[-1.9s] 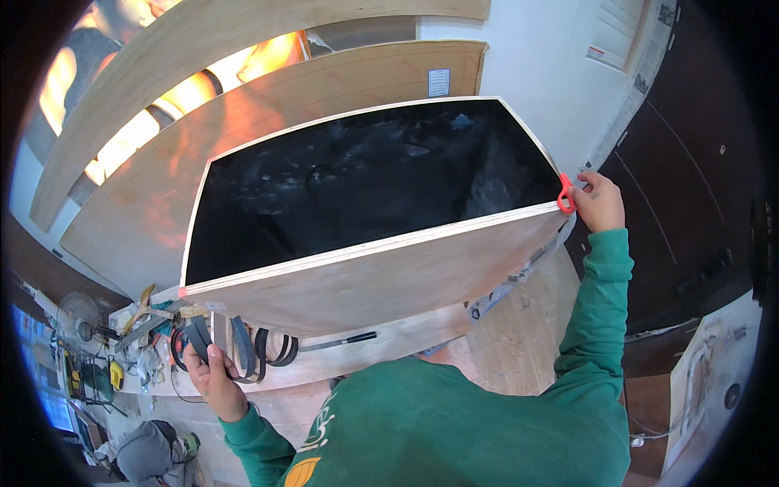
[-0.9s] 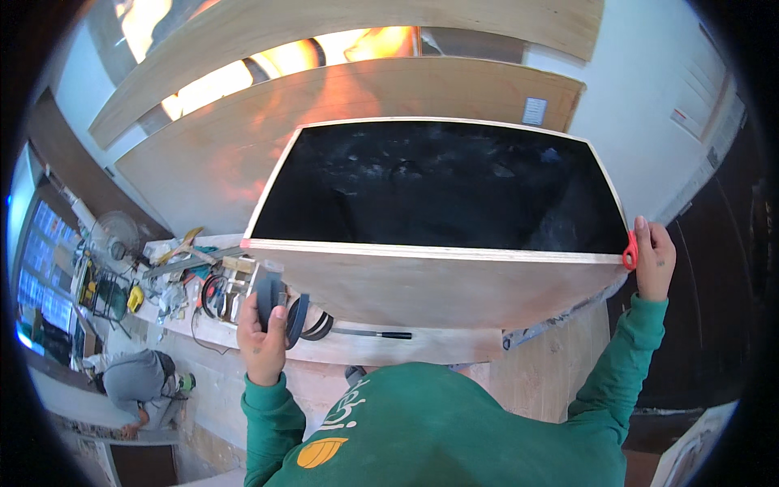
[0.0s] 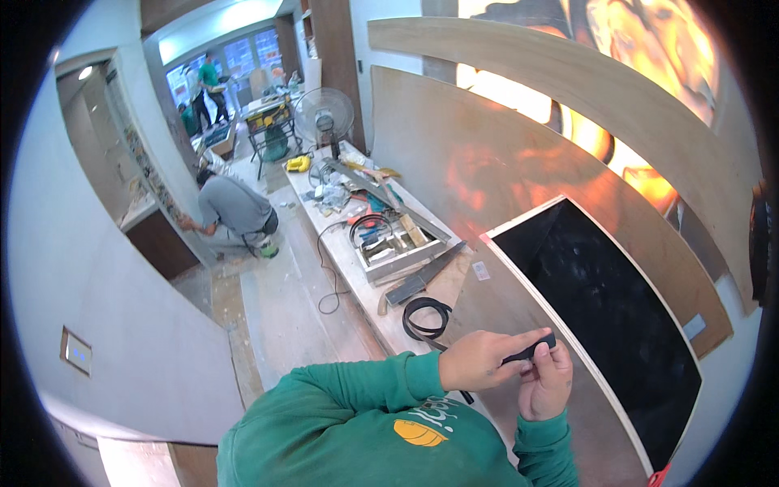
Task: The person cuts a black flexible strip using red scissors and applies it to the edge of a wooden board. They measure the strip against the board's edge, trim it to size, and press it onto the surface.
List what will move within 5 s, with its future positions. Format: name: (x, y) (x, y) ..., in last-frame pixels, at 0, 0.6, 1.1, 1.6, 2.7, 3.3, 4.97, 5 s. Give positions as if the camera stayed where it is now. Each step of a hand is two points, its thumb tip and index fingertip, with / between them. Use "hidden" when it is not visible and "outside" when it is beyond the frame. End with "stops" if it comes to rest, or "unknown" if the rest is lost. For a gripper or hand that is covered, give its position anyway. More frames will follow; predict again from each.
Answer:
black edge banding strip: (526, 351) (519, 354) (488, 373) (469, 316) (442, 316) (446, 309) (468, 317) (468, 317)
left hand: (524, 370)/(547, 325) (509, 371)/(522, 348) (476, 380)/(496, 363) (475, 341)/(490, 337) (407, 255)/(424, 256) (423, 257)/(427, 256) (467, 294)/(463, 274) (466, 293)/(463, 274)
right hand: (548, 342)/(537, 345) (562, 344)/(549, 352) (517, 387)/(510, 396) (502, 363)/(494, 370) (484, 390)/(480, 400) (497, 391)/(493, 404) (501, 410)/(496, 422) (501, 410)/(496, 422)

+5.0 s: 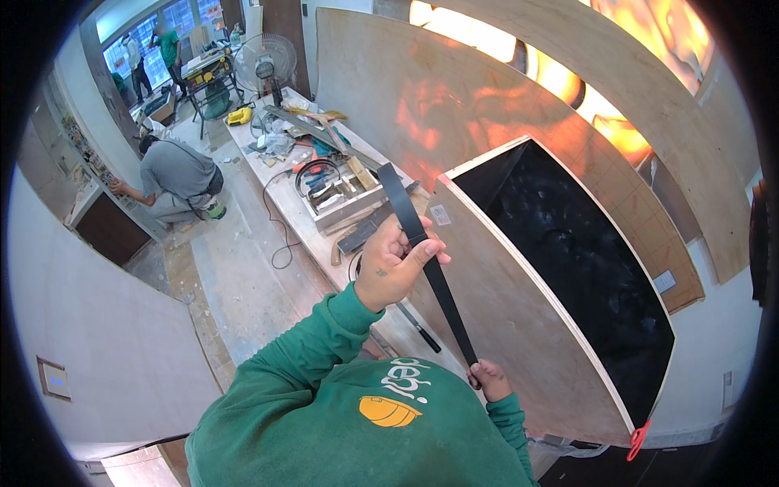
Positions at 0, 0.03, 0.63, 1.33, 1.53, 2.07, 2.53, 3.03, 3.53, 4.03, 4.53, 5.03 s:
black edge banding strip: (432, 268) (432, 268) (426, 266) (413, 262) (409, 261) (415, 275) (420, 277) (426, 293) stops
left hand: (432, 246)/(426, 223) (432, 245)/(426, 223) (427, 233)/(418, 214) (412, 238)/(404, 213) (409, 234)/(402, 217) (401, 239)/(396, 232) (405, 249)/(420, 249) (410, 253)/(418, 260) (401, 251)/(408, 258) (399, 249)/(404, 254) (409, 255)/(414, 260) (408, 256)/(415, 261)
right hand: (473, 364)/(469, 376) (473, 364)/(469, 376) (466, 365)/(463, 377) (466, 363)/(463, 376) (472, 364)/(467, 376) (474, 365)/(472, 378) (464, 358)/(463, 371) (457, 353)/(455, 367) (455, 355)/(453, 367) (468, 353)/(464, 347) (461, 366)/(459, 351) (456, 369)/(454, 360)

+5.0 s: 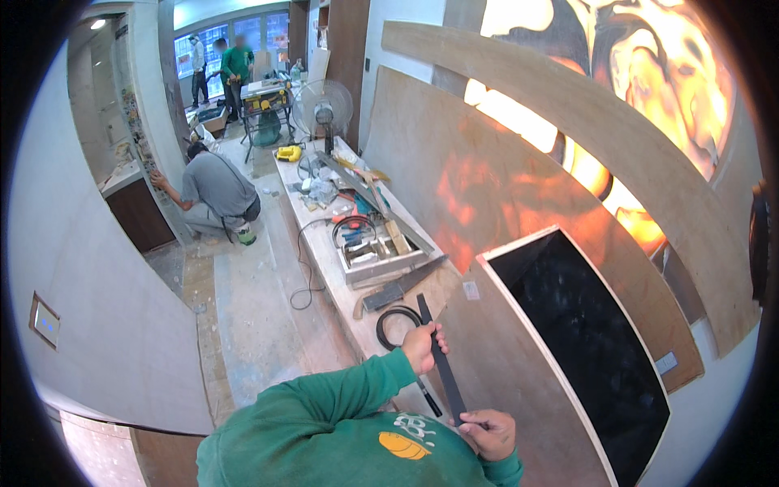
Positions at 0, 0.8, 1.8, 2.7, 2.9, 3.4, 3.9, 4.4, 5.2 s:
red-handled scissors: outside outside hidden (556, 440) (547, 430) (533, 421) (497, 386) (439, 308) (412, 271)
black edge banding strip: (441, 360) (390, 326) (418, 334) (434, 318) (436, 319) (436, 325) (434, 326) (407, 324) (391, 295)
left hand: (433, 325)/(438, 330) (401, 282)/(399, 289) (429, 318)/(432, 329) (436, 323)/(438, 334) (434, 328)/(436, 340) (435, 333)/(436, 346) (430, 339)/(431, 353) (394, 341)/(396, 354) (384, 301)/(389, 306)
right hand: (462, 429)/(461, 421) (487, 426)/(489, 419) outside (550, 465)/(553, 437) (533, 458)/(535, 425) (522, 445)/(514, 422) (502, 416)/(480, 393) (417, 325)/(426, 309) (398, 283)/(411, 270)

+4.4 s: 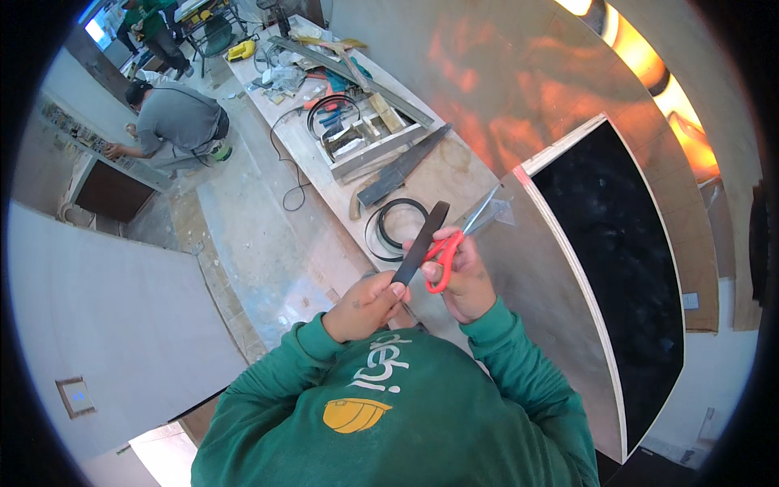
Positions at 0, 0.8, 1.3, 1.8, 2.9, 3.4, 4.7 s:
red-handled scissors: (458, 239) (407, 172) (412, 165) (397, 195) (382, 185) (378, 189) (386, 192)
black edge banding strip: (414, 258) (386, 211) (382, 176) (386, 165) (379, 188) stops
left hand: (400, 284)/(405, 298) (378, 222)/(387, 227) (370, 192)/(376, 202) (374, 180)/(383, 189) (357, 203)/(365, 214) stops
right hand: (429, 265)/(437, 232) (394, 192)/(408, 169) (401, 198)/(412, 175) (425, 211)/(396, 215) (391, 220)/(386, 218) (390, 226)/(382, 222) (391, 233)/(390, 229)

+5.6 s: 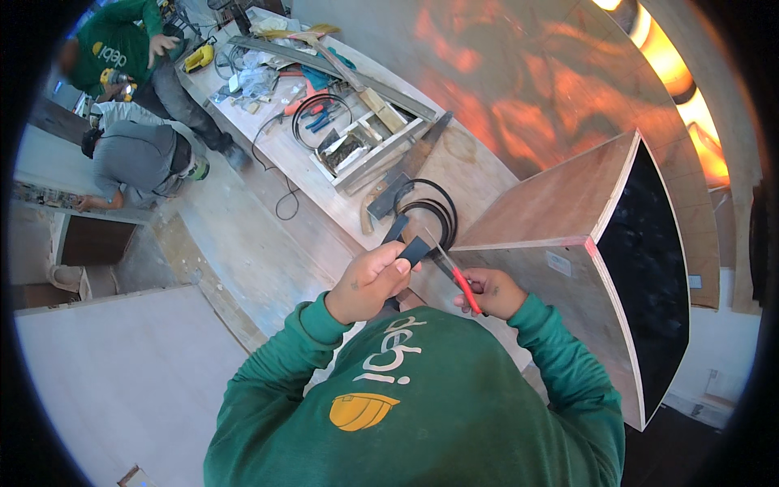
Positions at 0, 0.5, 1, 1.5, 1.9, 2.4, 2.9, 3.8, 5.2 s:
red-handled scissors: (455, 272) (471, 305) (483, 330) (485, 355) (493, 339) (494, 330) (500, 333) hidden hidden
black edge banding strip: (413, 250) (414, 253) (369, 210) (452, 256) (478, 334) (500, 345) (513, 350) (595, 368) (669, 361)
left hand: (405, 262)/(417, 269) (414, 266)/(426, 258) (438, 259)/(452, 244) (453, 265)/(458, 260) (480, 338)/(483, 333) (504, 352)/(504, 346) (519, 353)/(518, 353) (607, 387)/(594, 379) (655, 366)/(646, 363)
right hand: (456, 302)/(453, 285) (471, 321)/(475, 315) (480, 340)/(482, 340) (490, 366)/(491, 368) (504, 351)/(504, 345) (500, 347)/(502, 334) (502, 341)/(505, 339) (569, 376)/(567, 360) (680, 363)/(677, 359)

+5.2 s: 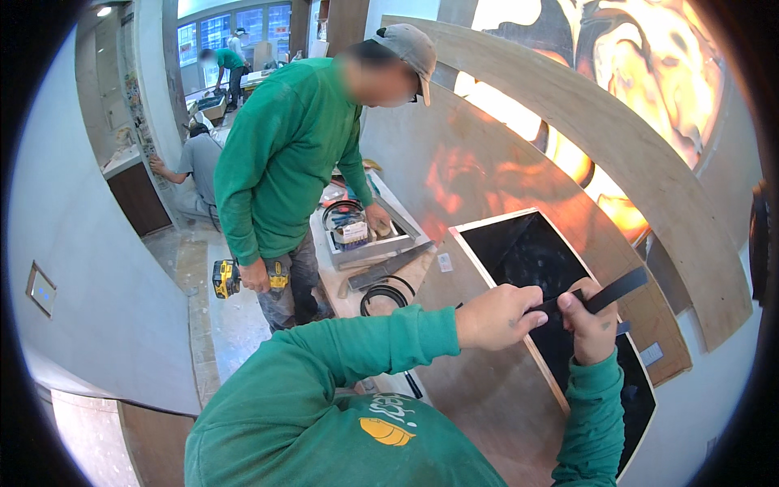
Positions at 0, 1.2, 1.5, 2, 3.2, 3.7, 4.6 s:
black edge banding strip: (554, 304) (522, 288) (511, 286) (524, 295) (501, 224) (494, 232) (494, 234)
left hand: (542, 317)/(526, 313) (426, 291)/(413, 295) (420, 288)/(407, 291) (424, 308)/(426, 310) (449, 237)/(444, 233) (452, 237)/(446, 236) (448, 241)/(460, 229)
right hand: (564, 295)/(569, 307) (581, 279)/(583, 292) (561, 283)/(570, 294) (596, 273)/(590, 283) (547, 208)/(557, 208) (536, 214)/(546, 215) (537, 218)/(545, 223)

